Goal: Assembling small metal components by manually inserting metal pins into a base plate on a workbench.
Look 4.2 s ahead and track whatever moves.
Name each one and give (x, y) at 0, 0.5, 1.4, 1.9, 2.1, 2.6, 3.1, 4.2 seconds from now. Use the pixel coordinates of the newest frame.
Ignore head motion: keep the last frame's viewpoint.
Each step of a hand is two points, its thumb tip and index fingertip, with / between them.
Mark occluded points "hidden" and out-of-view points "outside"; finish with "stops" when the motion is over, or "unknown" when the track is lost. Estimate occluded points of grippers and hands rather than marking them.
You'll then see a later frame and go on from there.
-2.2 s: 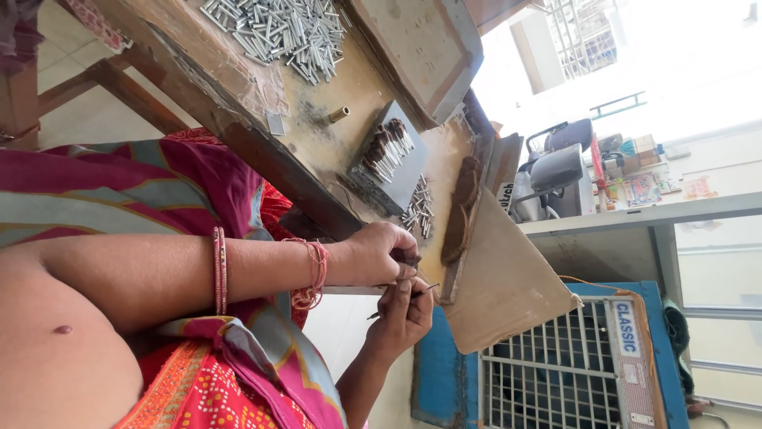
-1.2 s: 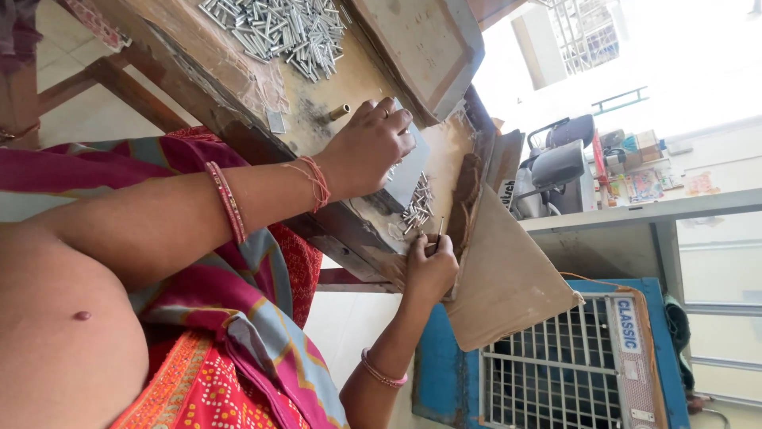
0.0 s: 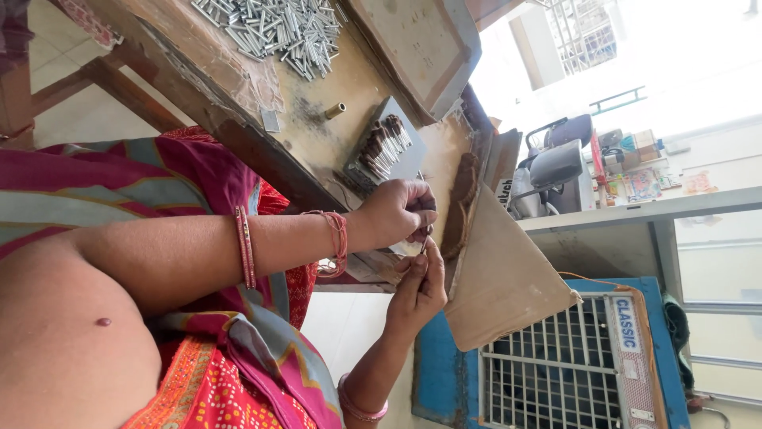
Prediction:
thin dark needle tool: hidden hidden (418, 287) (418, 287) (418, 293) (402, 285) (410, 285) (447, 246)
small metal ferrule with brown bristles: (425, 236) (418, 248) (411, 262) (415, 259) (410, 268) (413, 252) hidden hidden
left hand: (433, 215)/(431, 219) (424, 241)/(423, 233) (411, 250)/(415, 244) (411, 263)/(411, 253) (416, 260)/(418, 250) (416, 259)/(412, 251) (407, 261)/(408, 252) (436, 227)/(437, 210)
right hand: (421, 258)/(428, 239) (415, 265)/(426, 242) (406, 269)/(407, 273) (410, 272)/(407, 272) (411, 277)/(407, 279) (399, 277)/(393, 274) (402, 273)/(398, 269) (437, 229)/(439, 229)

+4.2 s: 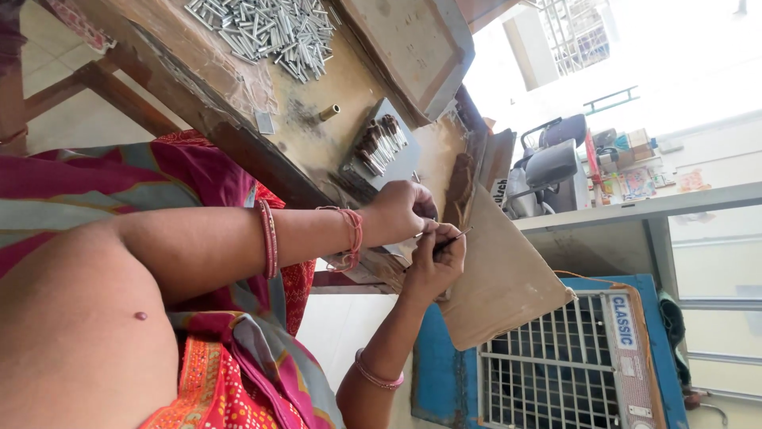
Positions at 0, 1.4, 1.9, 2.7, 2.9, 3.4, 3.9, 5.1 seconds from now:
thin dark needle tool: (442, 244) (417, 277) (422, 280) (412, 280) (428, 264) (428, 232) (434, 238) (443, 250)
small metal ferrule with brown bristles: (421, 234) (411, 252) (418, 256) hidden hidden hidden hidden hidden
left hand: (430, 226)/(431, 209) (417, 242)/(417, 234) (418, 258)/(418, 247) (411, 251)/(406, 241) (391, 227)/(401, 220) (398, 174)/(412, 168) (438, 198)/(439, 195) (440, 220)/(440, 212)
right hand: (431, 228)/(434, 227) (411, 257)/(409, 261) (418, 267)/(410, 267) (406, 265)/(398, 265) (429, 244)/(417, 247) (424, 222)/(426, 227) (436, 222)/(436, 212) (434, 231)/(432, 234)

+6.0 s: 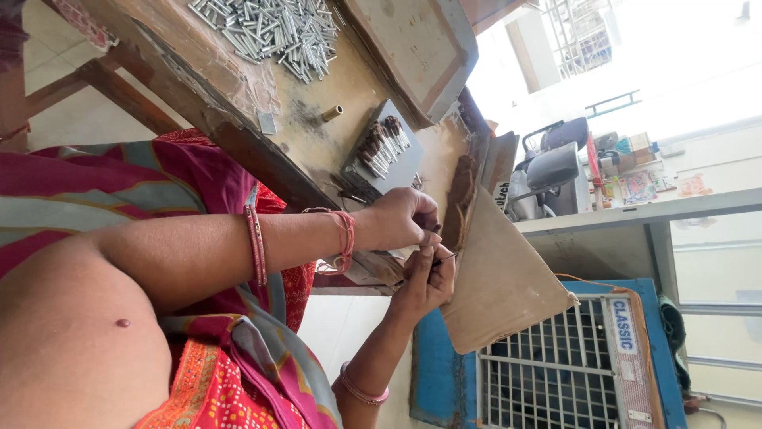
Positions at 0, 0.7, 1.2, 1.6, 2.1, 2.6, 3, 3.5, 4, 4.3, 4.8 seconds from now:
thin dark needle tool: (435, 265) (424, 270) (379, 217) (426, 202) (450, 212) (438, 244) (431, 275) (406, 297) (402, 294) (400, 293) (415, 301)
small metal ferrule with brown bristles: hidden hidden hidden hidden hidden hidden hidden hidden (412, 251) (406, 259) (412, 271)
left hand: (435, 241)/(429, 230) (408, 220)/(405, 212) (370, 172)/(394, 128) (365, 178)/(391, 123) (375, 179)/(392, 127) (376, 172)/(387, 131) (376, 202)/(385, 197) (404, 277)/(410, 266) (421, 240)/(416, 238) (414, 254)/(409, 247) (416, 263)/(416, 256)
right hand: (430, 249)/(426, 249) (439, 257)/(426, 262) (372, 203)/(374, 197) (407, 190)/(411, 193) (438, 201)/(437, 201) (426, 238)/(429, 237) (417, 262)/(417, 264) (409, 276)/(403, 267) (406, 269)/(411, 251) (400, 275)/(412, 254) (410, 280)/(406, 284)

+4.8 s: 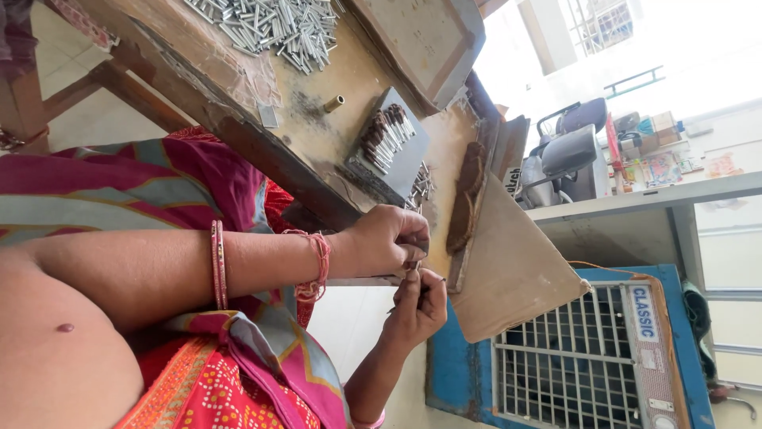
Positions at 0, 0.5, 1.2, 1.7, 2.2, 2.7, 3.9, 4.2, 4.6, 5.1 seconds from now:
thin dark needle tool: (420, 294) (416, 288) (414, 284) (436, 222) (440, 221) (441, 239) (431, 267) (428, 274) (428, 281) (425, 283)
small metal ferrule with brown bristles: hidden hidden hidden hidden hidden hidden (423, 234) (426, 247) (424, 252) (422, 257)
left hand: (420, 255)/(420, 248) (416, 261)/(415, 255) (408, 259)/(408, 243) (398, 154)/(408, 147) (403, 167)/(416, 166) (430, 221)/(437, 211) (427, 228)/(427, 222) (420, 244)/(425, 235) (430, 239)/(428, 235) (426, 248)/(424, 242)
right hand: (415, 273)/(411, 277) (412, 271)/(408, 271) (405, 268)/(401, 269) (427, 214)/(431, 216) (432, 214)/(432, 217) (439, 223)/(432, 224) (416, 254)/(428, 233) (423, 258)/(419, 256) (422, 261)/(421, 268) (422, 265)/(419, 268)

